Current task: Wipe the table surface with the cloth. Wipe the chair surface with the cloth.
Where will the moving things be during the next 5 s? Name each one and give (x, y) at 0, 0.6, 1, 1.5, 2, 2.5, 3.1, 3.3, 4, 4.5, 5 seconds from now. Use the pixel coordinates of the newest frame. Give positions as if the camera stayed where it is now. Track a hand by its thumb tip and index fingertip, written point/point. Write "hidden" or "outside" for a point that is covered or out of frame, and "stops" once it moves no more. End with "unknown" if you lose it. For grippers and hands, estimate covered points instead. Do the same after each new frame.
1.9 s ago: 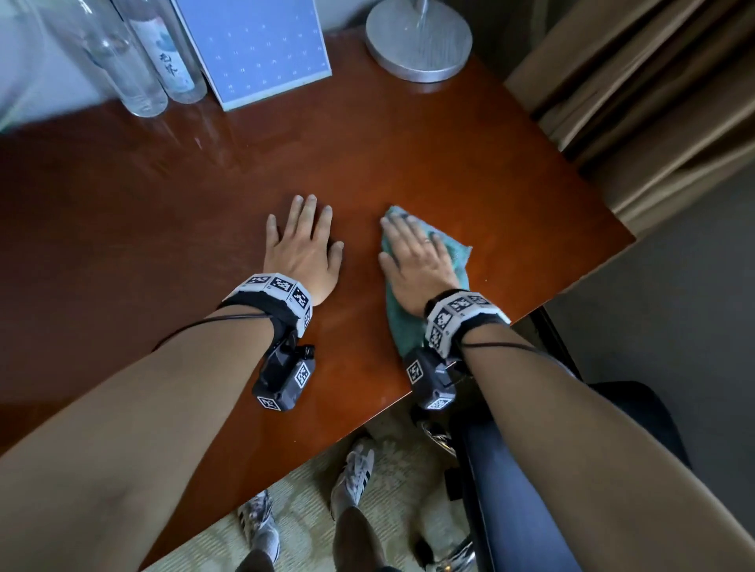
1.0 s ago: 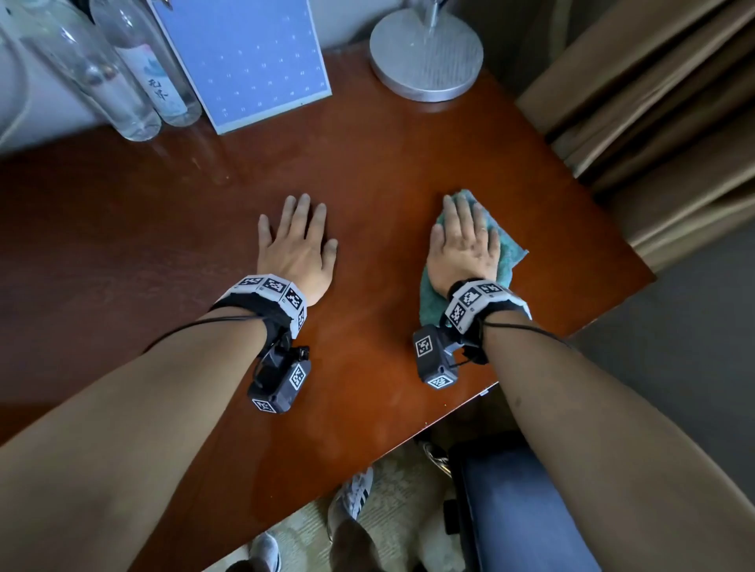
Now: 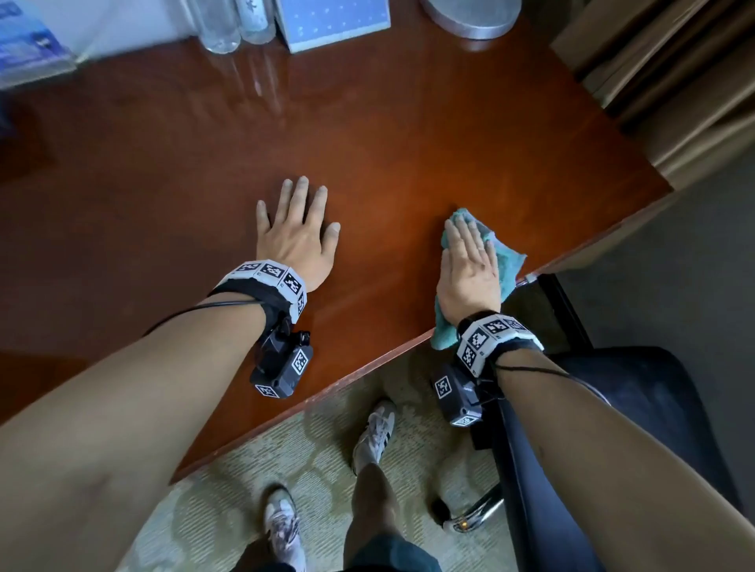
teal cleaning cloth: (474, 274) (236, 402) (225, 448) outside hidden hidden outside outside outside outside outside
black leather swivel chair: (625, 442) (625, 442) (625, 442) (625, 442) (625, 442) (625, 442) (625, 442) (625, 442) outside (665, 546) (611, 471)
left hand: (333, 221)/(320, 186) (164, 356)/(154, 314) (177, 365)/(191, 322) (551, 394)/(507, 440) unknown
right hand: (449, 247)/(453, 217) (190, 387)/(183, 348) (217, 376)/(225, 363) (593, 519)/(580, 478) unknown

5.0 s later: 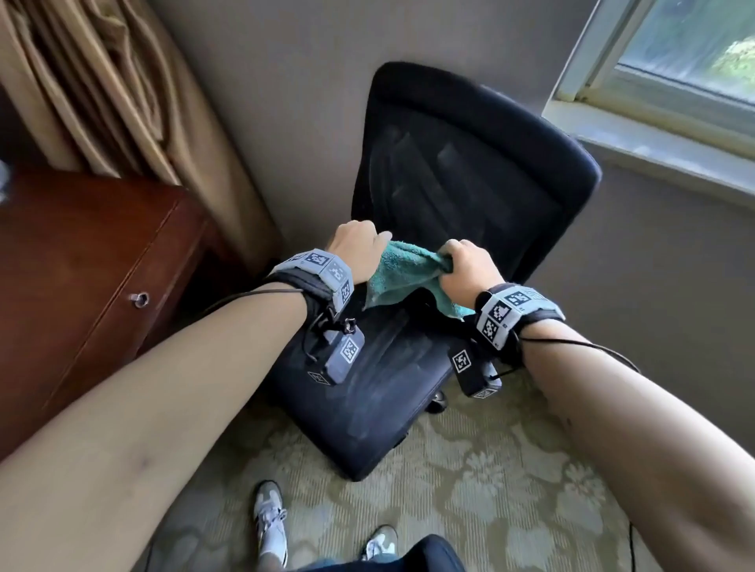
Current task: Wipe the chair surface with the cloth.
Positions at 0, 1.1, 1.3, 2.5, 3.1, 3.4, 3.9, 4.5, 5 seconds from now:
teal cleaning cloth: (408, 271) (326, 341) (327, 339) (330, 357) (334, 360) (336, 360) (357, 357) (357, 358) (368, 379)
left hand: (383, 228)/(368, 249) (298, 321)/(300, 330) (296, 316)/(298, 326) (292, 343)/(282, 345) (284, 337)/(273, 333) (287, 339)/(273, 332) (291, 343)/(282, 328) (293, 349)/(288, 332) (313, 372)/(315, 352)
right hand: (443, 274)/(439, 262) (350, 347)/(354, 352) (353, 341)/(355, 337) (348, 373)/(354, 371) (315, 357)/(327, 338) (315, 357)/(326, 337) (346, 342)/(361, 326) (345, 353)/(353, 334) (356, 370)/(368, 352)

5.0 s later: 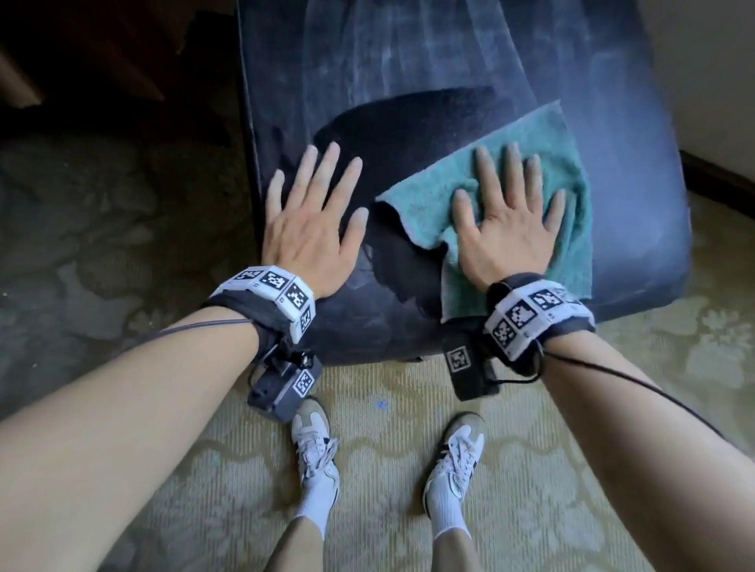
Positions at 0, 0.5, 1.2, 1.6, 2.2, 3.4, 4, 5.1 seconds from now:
teal cleaning cloth: (501, 210) (493, 242) (604, 211) (589, 195) (574, 164) (600, 212) (591, 225) (547, 301)
left hand: (357, 207)/(352, 159) (382, 183)/(371, 135) (412, 171)/(400, 122) (456, 182)/(456, 136) (456, 182)/(459, 137) (454, 185)/(455, 140) (449, 173)/(448, 131) (464, 255)/(456, 208)
right hand: (459, 194)/(480, 149) (434, 226)/(453, 180) (588, 184)/(612, 150) (573, 173)/(589, 132) (520, 145)/(529, 100) (575, 186)/(603, 143) (572, 197)/(597, 151) (514, 269)/(526, 225)

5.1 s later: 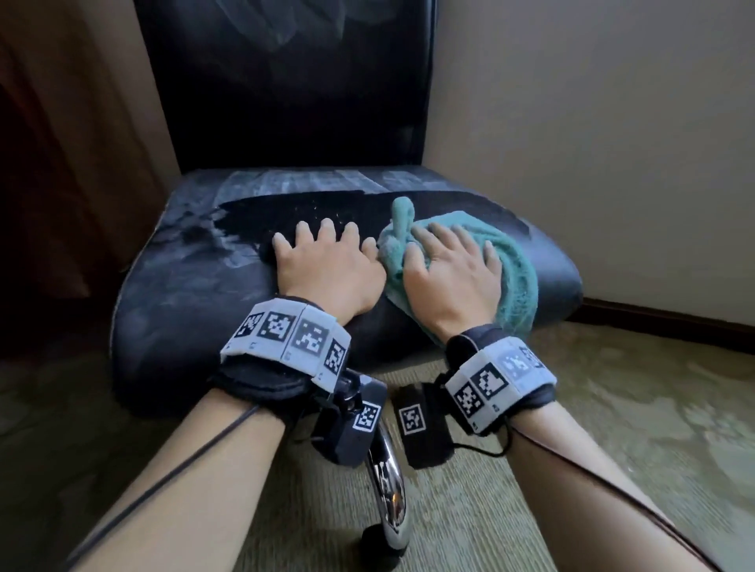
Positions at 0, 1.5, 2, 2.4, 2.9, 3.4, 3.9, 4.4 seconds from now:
teal cleaning cloth: (460, 265) (462, 310) (515, 292) (474, 310) (436, 280) (422, 291) (418, 306) (461, 286)
black leather swivel chair: (336, 212) (336, 212) (336, 212) (336, 212) (334, 223) (334, 217) (319, 218) (320, 233)
left hand: (366, 241)/(351, 226) (406, 259)/(386, 229) (407, 273)/(384, 240) (406, 269)/(398, 242) (325, 267)/(327, 242) (339, 264)/(341, 243) (342, 237)/(353, 251) (365, 230)/(359, 246)
right hand: (415, 242)/(411, 218) (436, 281)/(430, 252) (511, 250)/(507, 227) (448, 298)/(450, 263) (387, 272)/(364, 246) (406, 274)/(372, 236) (398, 275)/(368, 247) (462, 269)/(439, 247)

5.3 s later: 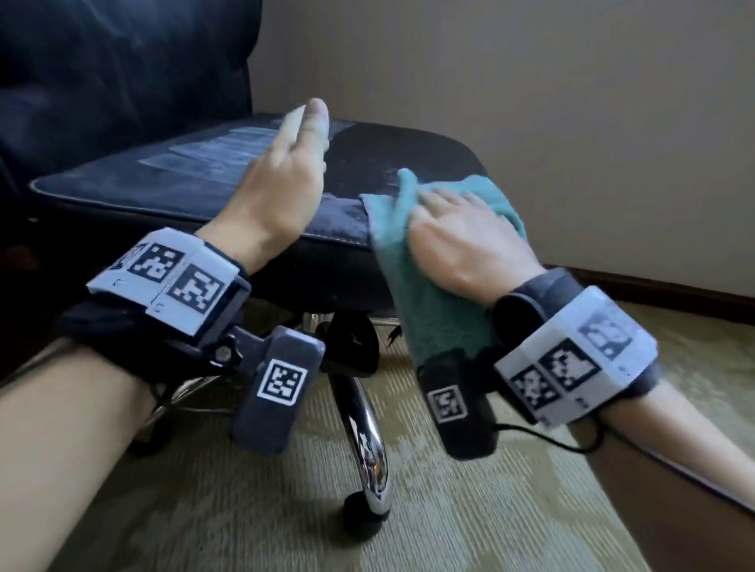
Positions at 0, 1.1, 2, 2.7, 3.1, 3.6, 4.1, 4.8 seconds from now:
teal cleaning cloth: (436, 259) (444, 276) (474, 269) (449, 219) (403, 214) (312, 218) (250, 218) (274, 213)
left hand: (329, 96)/(327, 111) (361, 179)/(353, 164) (420, 182)/(379, 230) (239, 172)/(232, 156) (193, 166)/(184, 162) (172, 152)/(173, 154) (144, 132)/(152, 136) (122, 114)/(134, 130)
right hand: (415, 211)/(407, 224) (441, 220)/(436, 187) (510, 217)/(492, 205) (423, 184)/(428, 172) (384, 175)/(389, 167) (293, 179)/(295, 165) (197, 189)/(187, 172) (255, 172)/(259, 161)

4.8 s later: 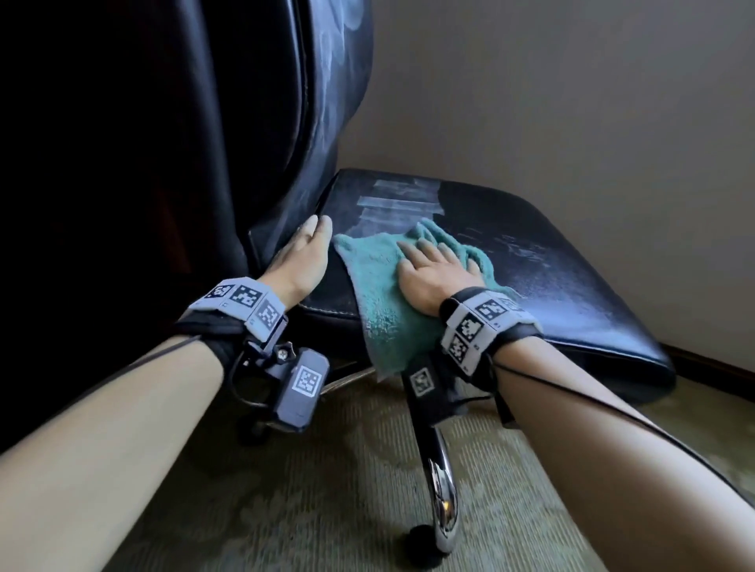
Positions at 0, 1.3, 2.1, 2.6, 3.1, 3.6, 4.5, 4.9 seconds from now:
teal cleaning cloth: (410, 289) (386, 260) (343, 237) (401, 264) (365, 252) (425, 294) (424, 290) (499, 295)
black leather swivel chair: (407, 236) (420, 241) (432, 242) (446, 237) (453, 242) (453, 235) (451, 239) (454, 243)
left hand: (329, 215)/(321, 214) (418, 268)/(405, 245) (372, 243)/(359, 226) (458, 291)/(453, 270) (399, 270)/(392, 247) (479, 281)/(478, 263) (354, 261)/(335, 242) (361, 241)/(356, 224)
right hand: (407, 260)/(403, 241) (479, 273)/(474, 251) (511, 262)/(500, 251) (478, 299)/(472, 281) (507, 289)/(498, 265) (501, 276)/(485, 263) (368, 290)/(363, 261) (447, 288)/(446, 263)

